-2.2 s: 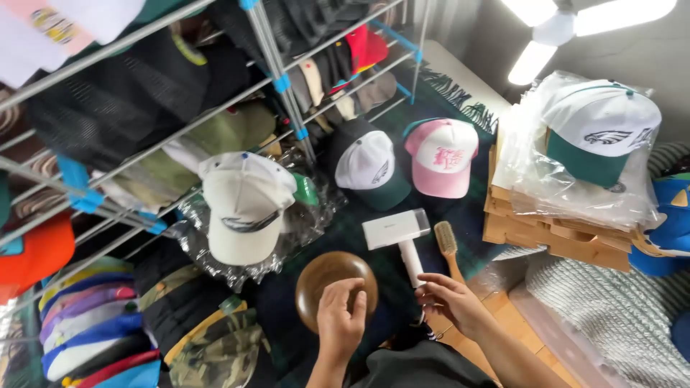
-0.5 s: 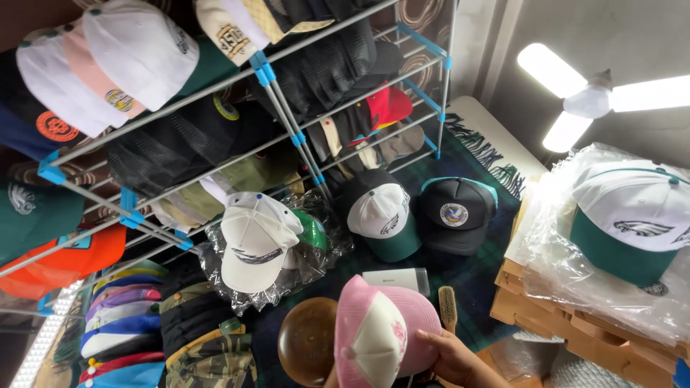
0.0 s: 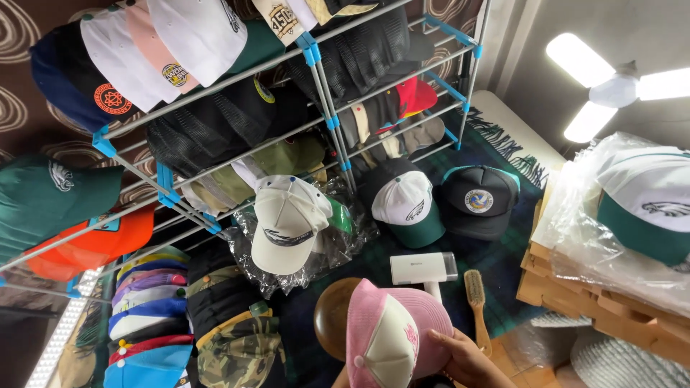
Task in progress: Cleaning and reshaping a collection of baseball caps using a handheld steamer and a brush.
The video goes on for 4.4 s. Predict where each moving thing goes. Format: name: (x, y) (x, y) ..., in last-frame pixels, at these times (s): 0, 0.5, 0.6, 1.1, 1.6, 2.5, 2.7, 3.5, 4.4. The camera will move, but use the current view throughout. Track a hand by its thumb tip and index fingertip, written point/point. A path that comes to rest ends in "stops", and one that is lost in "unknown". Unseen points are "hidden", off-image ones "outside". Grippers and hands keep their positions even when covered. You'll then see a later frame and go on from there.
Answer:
pink and white trucker cap: (392, 334) (358, 342) (367, 346) (360, 353) (368, 347) (366, 338) (367, 335) (355, 338) (366, 331)
right hand: (430, 329)/(417, 326) (413, 347)/(406, 337) (422, 359)/(415, 347) outside/(407, 382) outside/(404, 386) outside outside (389, 377)/(414, 316) (385, 370)/(404, 351)

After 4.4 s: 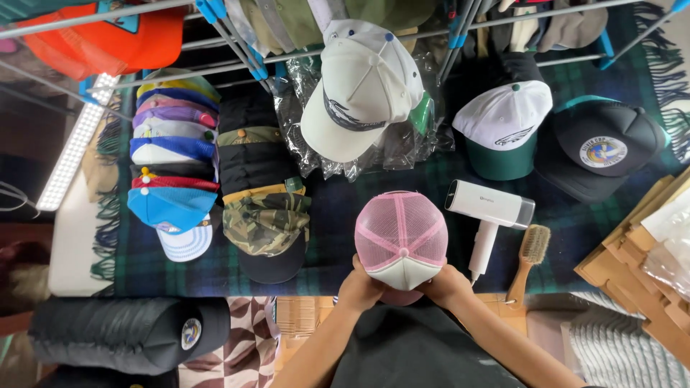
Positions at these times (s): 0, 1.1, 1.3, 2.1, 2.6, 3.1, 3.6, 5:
pink and white trucker cap: (401, 244) (431, 255) (426, 255) (428, 252) (434, 253) (433, 246) (431, 256) (428, 250)
wooden brush: (528, 263) (533, 259) (554, 268) (457, 218) (448, 210) (431, 253) (442, 202) (423, 263)
left hand: (387, 283)/(357, 258) (430, 232)/(418, 206) (428, 232)/(416, 203) (425, 231)/(415, 206) (424, 232)/(418, 209) (411, 247)/(384, 203) (410, 248)/(386, 205) (388, 240)/(378, 201)
right hand: (405, 281)/(427, 270) (521, 289)/(536, 267) (545, 299)/(552, 276) (468, 237)/(458, 223) (458, 234)/(453, 216) (450, 273)/(436, 263) (451, 217)/(443, 203) (439, 294)/(430, 275)

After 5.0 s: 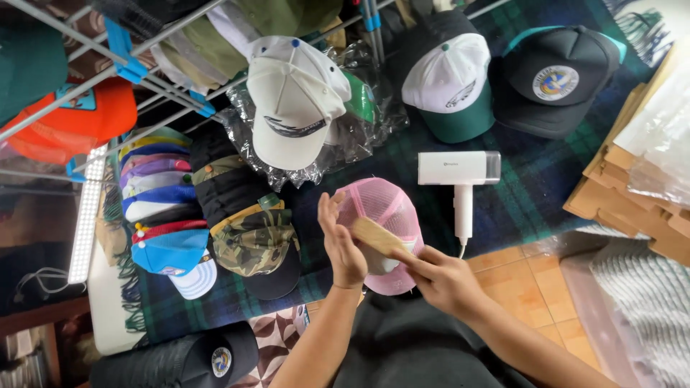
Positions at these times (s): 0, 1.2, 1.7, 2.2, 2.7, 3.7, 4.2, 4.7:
pink and white trucker cap: (382, 228) (357, 241) (351, 244) (348, 253) (361, 240) (372, 234) stops
wooden brush: (386, 241) (413, 209) (371, 193) (325, 250) (327, 181) (427, 250) (423, 240) (384, 226)
left hand: (337, 229)/(326, 195) (303, 249)/(321, 222) (303, 262)/(332, 245) (304, 265)/(339, 257) (316, 270)/(351, 267) (329, 258)/(358, 271) (329, 259)/(361, 269) (332, 260)/(365, 270)
right hand: (414, 266)/(398, 250) (421, 246)/(411, 234) (387, 225)/(392, 226) (336, 244)/(340, 245) (333, 184)/(346, 186) (421, 271)/(434, 253) (418, 274)/(433, 251) (392, 261)/(390, 234)

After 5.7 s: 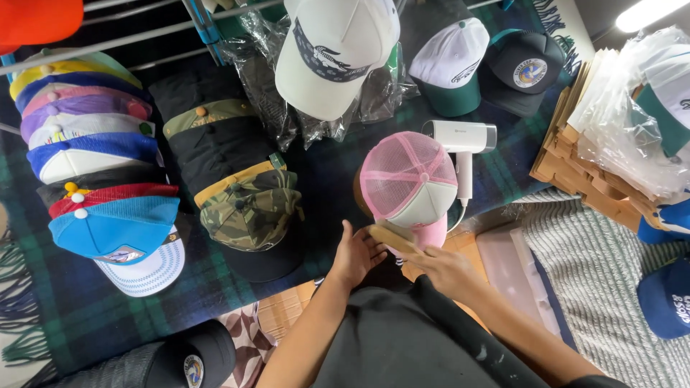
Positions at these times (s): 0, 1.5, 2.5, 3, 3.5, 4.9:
pink and white trucker cap: (410, 188) (398, 194) (399, 193) (394, 195) (399, 189) (401, 195)
wooden brush: (401, 242) (478, 218) (501, 195) (506, 192) (442, 222) (500, 197)
left hand: (343, 219)/(377, 223) (391, 231)/(391, 232) (390, 231)/(391, 235) (386, 236)/(387, 236) (345, 218)/(383, 226) (377, 233)/(379, 238)
right hand: (422, 261)/(401, 255) (450, 247)/(450, 224) (457, 228)/(460, 209) (440, 238)/(436, 224) (414, 253)/(409, 255) (471, 214)/(469, 200)

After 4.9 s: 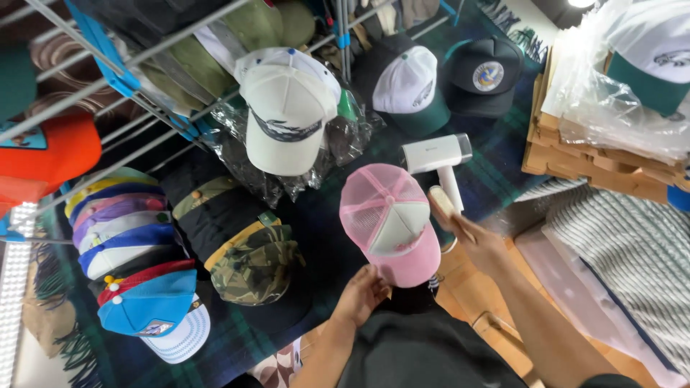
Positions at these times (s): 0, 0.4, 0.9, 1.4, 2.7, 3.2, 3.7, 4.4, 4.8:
pink and white trucker cap: (390, 223) (392, 223) (387, 225) (387, 224) (405, 215) (405, 220) (402, 217) (409, 219) (409, 219)
wooden brush: (448, 213) (479, 215) (496, 158) (500, 168) stops
white handheld steamer: (439, 161) (439, 161) (439, 161) (444, 145) (418, 136) (432, 165) (463, 186) (394, 169) (337, 188)
left hand: (374, 265)/(379, 268) (382, 272)/(382, 268) (402, 263)/(395, 258) (374, 256)/(353, 250) (427, 217)/(362, 189) (433, 231)/(363, 188) (427, 230)/(360, 189) (426, 197)/(385, 177) (360, 211)/(330, 209)
right hand: (457, 228)/(456, 213) (484, 229)/(480, 234) (487, 170)/(491, 161) (451, 170)/(451, 166) (443, 154)/(435, 146) (464, 193)/(458, 159) (474, 211)/(469, 211) (425, 223)/(409, 170) (405, 208)/(386, 190)

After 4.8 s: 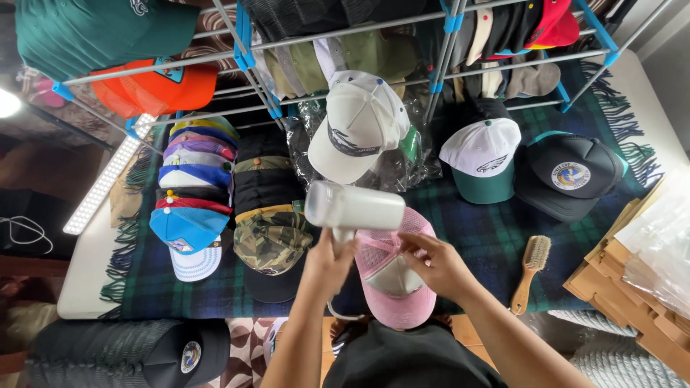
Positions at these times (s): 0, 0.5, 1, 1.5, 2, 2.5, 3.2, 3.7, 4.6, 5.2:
pink and white trucker cap: (396, 267) (392, 265) (386, 264) (381, 275) (383, 272) (382, 271) (389, 267) (402, 271) (419, 256) (425, 256)
white handheld steamer: (353, 211) (330, 202) (320, 219) (361, 225) (344, 238) (316, 262) (346, 246) (391, 208) (475, 263) (471, 284)
left hand: (360, 240)/(340, 226) (334, 229)/(317, 221) (323, 244)/(314, 241) (356, 265)/(340, 223) (344, 279)/(324, 242) (329, 289)/(315, 281) (352, 286)/(332, 259) (392, 251)/(371, 210) (410, 242)/(415, 226) (410, 235)/(411, 217)
right hand: (404, 258)/(395, 234) (395, 254)/(389, 231) (397, 253)/(390, 230) (397, 256)/(411, 212) (396, 258)/(412, 212) (397, 254)/(403, 220) (392, 259)/(410, 214) (393, 276)/(428, 225) (465, 277)/(470, 294) (463, 300)/(462, 302)

